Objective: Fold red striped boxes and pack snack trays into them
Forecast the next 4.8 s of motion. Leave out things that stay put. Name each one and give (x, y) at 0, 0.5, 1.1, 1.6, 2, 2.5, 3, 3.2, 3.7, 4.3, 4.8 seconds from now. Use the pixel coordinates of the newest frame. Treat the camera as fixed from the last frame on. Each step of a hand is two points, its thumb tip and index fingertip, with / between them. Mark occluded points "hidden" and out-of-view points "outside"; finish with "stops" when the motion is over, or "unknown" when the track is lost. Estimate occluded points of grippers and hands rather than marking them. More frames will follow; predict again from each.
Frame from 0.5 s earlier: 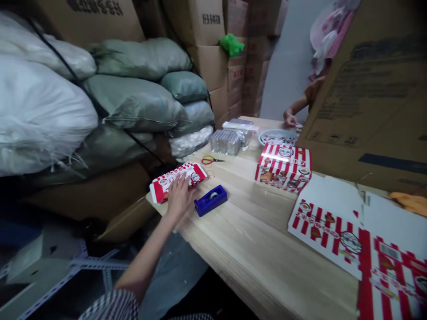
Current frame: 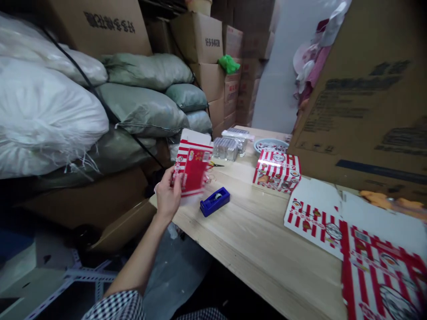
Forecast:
red striped box: (193, 165) (305, 310) outside outside outside outside outside outside outside outside outside
left hand: (182, 176)/(180, 168) (284, 296)/(275, 253) unknown

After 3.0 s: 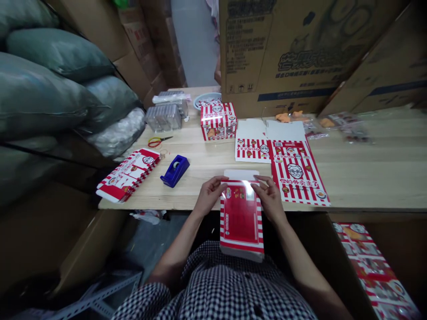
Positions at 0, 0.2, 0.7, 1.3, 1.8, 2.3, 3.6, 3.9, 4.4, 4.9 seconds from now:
red striped box: (241, 216) (239, 228) (237, 231) (239, 231) (241, 234) (242, 231) (244, 235) stops
left hand: (227, 188)/(228, 182) (225, 192)/(226, 193) (224, 195)/(222, 189) (227, 197)/(229, 189) (231, 202)/(234, 200) (237, 197)/(238, 196) (234, 206)/(241, 197) (232, 208)/(239, 200) (232, 210)/(239, 201) (230, 210)/(233, 204)
right hand: (254, 189)/(255, 179) (251, 195)/(250, 191) (248, 198)/(248, 196) (246, 198)/(240, 191) (252, 199)/(245, 199) (249, 198)/(242, 195) (255, 207)/(246, 201) (254, 209)/(245, 201) stops

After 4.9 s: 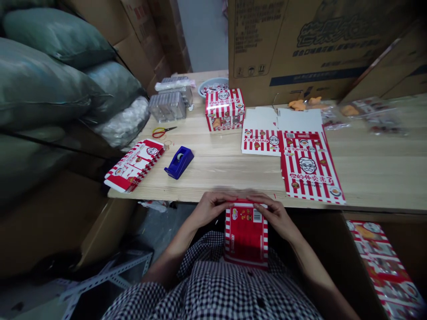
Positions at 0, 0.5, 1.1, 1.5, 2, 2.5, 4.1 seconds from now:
red striped box: (246, 234) (242, 216) (244, 212) (242, 218) (236, 203) (232, 207) (281, 212)
left hand: (234, 205)/(237, 199) (223, 196)/(230, 194) (169, 165)/(168, 166) (171, 166)/(171, 168) (166, 174)/(167, 179) (232, 190)/(213, 170) (289, 185)/(278, 165)
right hand: (256, 205)/(249, 197) (258, 202)/(253, 195) (258, 191)/(257, 184) (257, 198)/(256, 191) (258, 186)/(258, 180) (248, 200)/(242, 195) (314, 203)/(300, 186)

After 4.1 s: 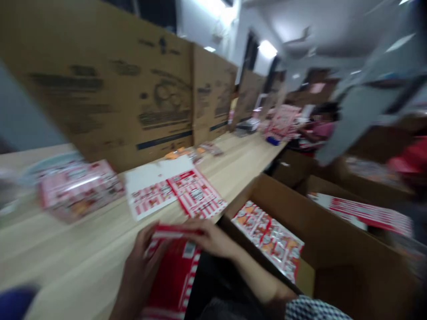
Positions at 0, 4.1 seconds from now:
red striped box: (171, 271) (113, 250)
left hand: (167, 239)/(157, 224) (135, 195)/(138, 193)
right hand: (184, 241)/(173, 234) (212, 142)/(213, 140)

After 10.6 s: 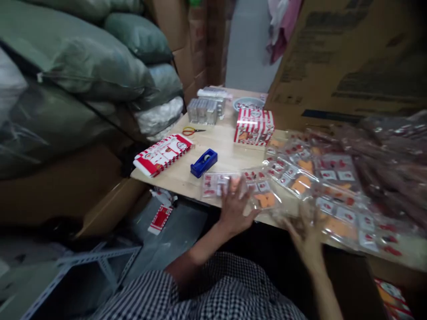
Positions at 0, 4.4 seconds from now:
red striped box: (160, 219) (184, 205)
clear plastic snack tray: (225, 187) (219, 160)
left hand: (259, 210)/(255, 185) (155, 216)/(159, 212)
right hand: (281, 216)/(292, 202) (227, 243)/(238, 206)

